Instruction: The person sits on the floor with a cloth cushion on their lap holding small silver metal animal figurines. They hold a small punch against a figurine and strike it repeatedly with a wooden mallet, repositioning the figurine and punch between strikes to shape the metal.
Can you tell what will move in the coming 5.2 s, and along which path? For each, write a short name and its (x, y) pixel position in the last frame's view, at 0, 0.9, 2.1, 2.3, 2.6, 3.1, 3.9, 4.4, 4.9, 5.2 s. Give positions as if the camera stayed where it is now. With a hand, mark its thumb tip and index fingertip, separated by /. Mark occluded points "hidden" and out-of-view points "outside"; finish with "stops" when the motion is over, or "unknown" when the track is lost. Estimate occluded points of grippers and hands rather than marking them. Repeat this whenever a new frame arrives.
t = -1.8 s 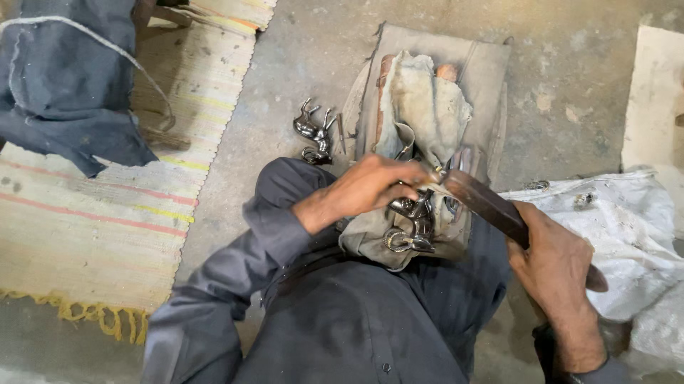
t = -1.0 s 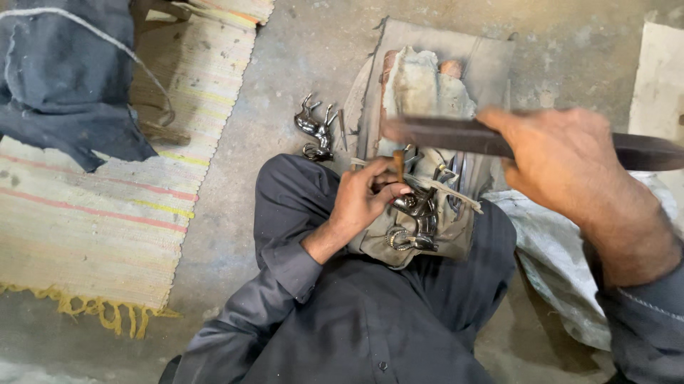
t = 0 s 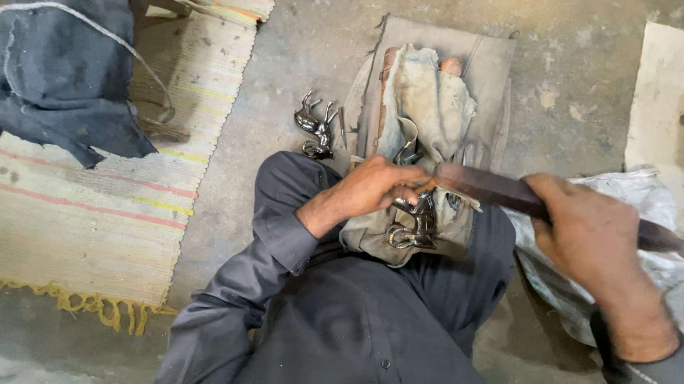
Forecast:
dark wooden mallet stick: (550, 205) (530, 244) (514, 214) (521, 176) (547, 176) (553, 191) (511, 255) (528, 267) (527, 257) (504, 233)
small punch with orange-brown handle: (421, 188) (433, 194) (399, 170) (403, 176) (415, 173) (423, 180) (433, 208) (442, 209) (430, 182) (401, 177)
left hand: (402, 194)/(431, 178) (418, 200)/(440, 185) (406, 188)/(398, 166) (408, 191)/(402, 170) (416, 190)/(413, 164) (415, 196)/(418, 175) (406, 202)/(439, 202) (424, 210)/(448, 203) (421, 197)/(440, 175) (406, 192)/(402, 170)
right hand: (536, 220)/(531, 187) (520, 254)/(529, 224) (506, 224)/(510, 190) (512, 193)/(517, 155) (534, 195)/(528, 155) (544, 206)/(550, 176) (508, 259)/(515, 242) (510, 250)/(538, 246) (504, 251)/(529, 244) (490, 237)/(508, 215)

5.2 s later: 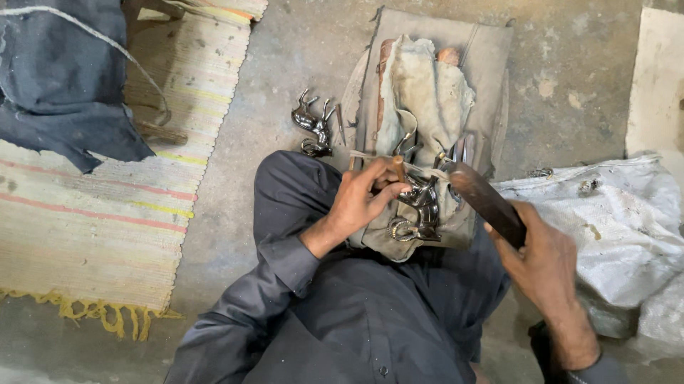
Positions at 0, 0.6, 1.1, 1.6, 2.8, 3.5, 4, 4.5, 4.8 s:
dark wooden mallet stick: (507, 224) (546, 206) (577, 237) (514, 251) (521, 210) (565, 216) (541, 232) (512, 245) (521, 241)
small punch with orange-brown handle: (401, 172) (428, 185) (432, 194) (443, 211) (393, 177) (424, 190) (440, 200) (440, 184) (451, 194)
left hand: (406, 187)/(401, 164) (404, 193)/(426, 177) (404, 197)/(436, 185) (414, 201)/(438, 202) (404, 193)/(395, 172) (403, 201)/(424, 184) (413, 201)/(440, 189) (424, 194)/(442, 177) (431, 201)/(452, 185)
right hand: (493, 229)/(510, 206) (535, 208)/(540, 177) (554, 225)/(584, 217) (515, 258)/(521, 235) (517, 212)/(523, 187) (551, 220)/(566, 197) (539, 238)/(544, 214) (515, 258)/(519, 231) (503, 239)/(525, 230)

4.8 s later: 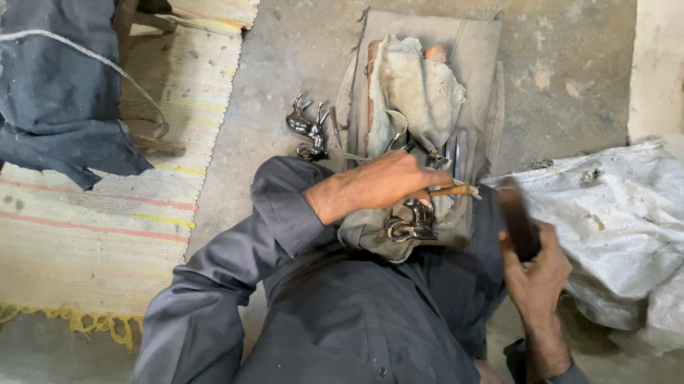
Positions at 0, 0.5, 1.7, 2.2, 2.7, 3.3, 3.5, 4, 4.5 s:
dark wooden mallet stick: (523, 235) (561, 223) (544, 199) (557, 221) (503, 234) (524, 225) (532, 217) (531, 206) (534, 181)
small punch with orange-brown handle: (449, 191) (444, 192) (420, 186) (443, 197) (444, 171) (452, 185) (448, 186) (436, 176) (405, 175)
left hand: (429, 199)/(449, 182) (423, 198)/(445, 181) (402, 199)/(421, 179) (412, 200)/(441, 187) (435, 194)/(444, 167) (433, 200)/(448, 178) (430, 194)/(450, 176) (425, 195)/(431, 171) (413, 192)/(399, 178)
right hand: (505, 234)/(526, 223) (528, 224)/(551, 217) (532, 206)/(526, 176) (537, 220)/(559, 208) (484, 245)/(500, 230) (514, 235)/(527, 210) (512, 226)/(530, 207) (524, 219)/(527, 188) (519, 174)/(532, 155)

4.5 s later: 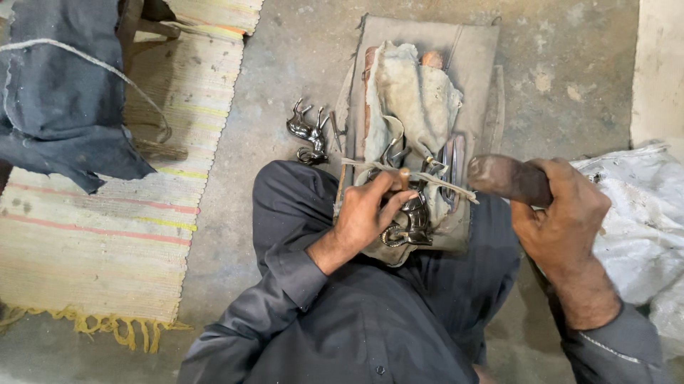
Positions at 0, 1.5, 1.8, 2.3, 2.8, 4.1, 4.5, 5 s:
dark wooden mallet stick: (532, 186) (510, 219) (521, 216) (544, 191) (534, 157) (551, 189) (510, 206) (534, 191)
small punch with orange-brown handle: (404, 179) (445, 179) (448, 182) (443, 173) (424, 174) (403, 158) (438, 168) (436, 168)
left hand: (412, 196)/(398, 182) (429, 198)/(447, 171) (432, 198)/(453, 174) (429, 192)/(437, 171) (421, 191)/(416, 169) (411, 176)/(401, 156) (428, 193)/(435, 166) (424, 190)/(433, 162)
right hand: (518, 179)/(530, 160) (490, 229)/(508, 217) (507, 224)/(521, 200) (520, 201)/(542, 184) (519, 166)/(529, 137) (533, 199)/(523, 171) (492, 221)/(505, 203) (517, 198)/(521, 168)

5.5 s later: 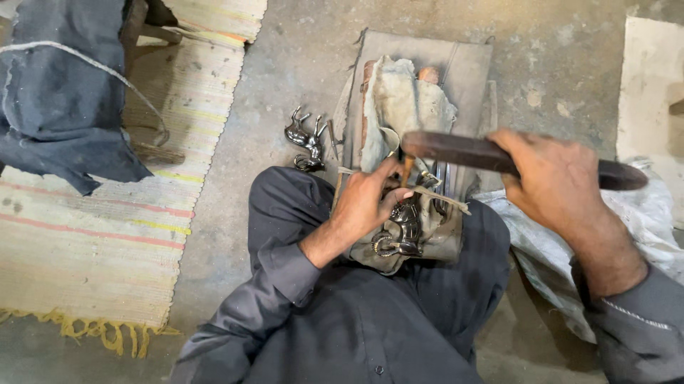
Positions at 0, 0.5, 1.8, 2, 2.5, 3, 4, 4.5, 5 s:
dark wooden mallet stick: (522, 160) (518, 160) (498, 212) (504, 217) (523, 205) (514, 169) (511, 135) (494, 120) (498, 145)
small punch with orange-brown handle: (406, 174) (390, 182) (430, 174) (435, 178) (434, 178) (419, 171) (395, 171) (386, 174) (385, 179)
left hand: (409, 192)/(400, 167) (402, 192)/(385, 182) (420, 200)/(428, 171) (421, 203)/(436, 176) (420, 202)/(432, 179) (417, 194)/(416, 169) (406, 190)/(389, 176) (403, 190)/(380, 180) (402, 196)/(378, 190)
right hand: (508, 174)/(494, 140) (503, 173)/(483, 146) (478, 228)/(482, 210) (484, 229)/(496, 214) (504, 211)/(513, 187) (499, 179)/(503, 152) (499, 155)/(470, 128) (486, 137)/(476, 107) (490, 159)/(472, 132)

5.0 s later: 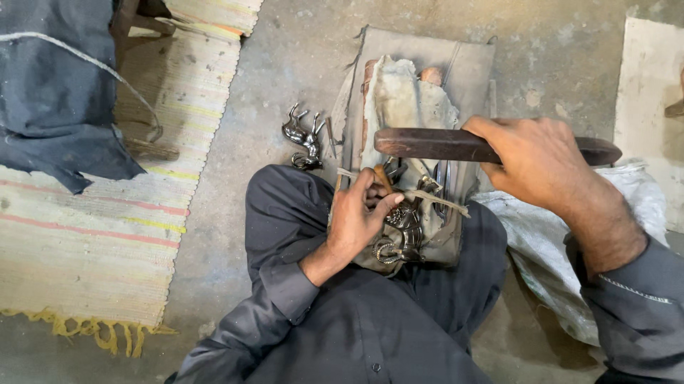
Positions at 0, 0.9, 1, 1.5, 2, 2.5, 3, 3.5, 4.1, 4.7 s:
dark wooden mallet stick: (498, 147) (497, 203) (496, 216) (519, 218) (534, 228) (514, 203) (510, 164) (508, 159) (535, 201) (514, 171)
small punch with orange-brown handle: (384, 179) (405, 166) (419, 174) (430, 185) (430, 182) (428, 177) (407, 168) (406, 170) (428, 186) (415, 170)
left hand: (401, 196)/(377, 190) (407, 192)/(414, 171) (413, 198)/(423, 175) (415, 208)/(431, 183) (417, 208)/(433, 179) (417, 201)/(427, 178) (408, 193)/(401, 172) (408, 192)/(404, 167) (419, 207)/(428, 186) (411, 193)/(413, 167)
right hand: (490, 161)/(472, 134) (476, 209)/(473, 193) (478, 222)/(476, 210) (503, 227)/(512, 201) (508, 234)/(526, 222) (501, 214)/(507, 186) (498, 176)/(489, 153) (495, 171)/(491, 144) (516, 214)/(527, 193) (502, 185)/(511, 158)

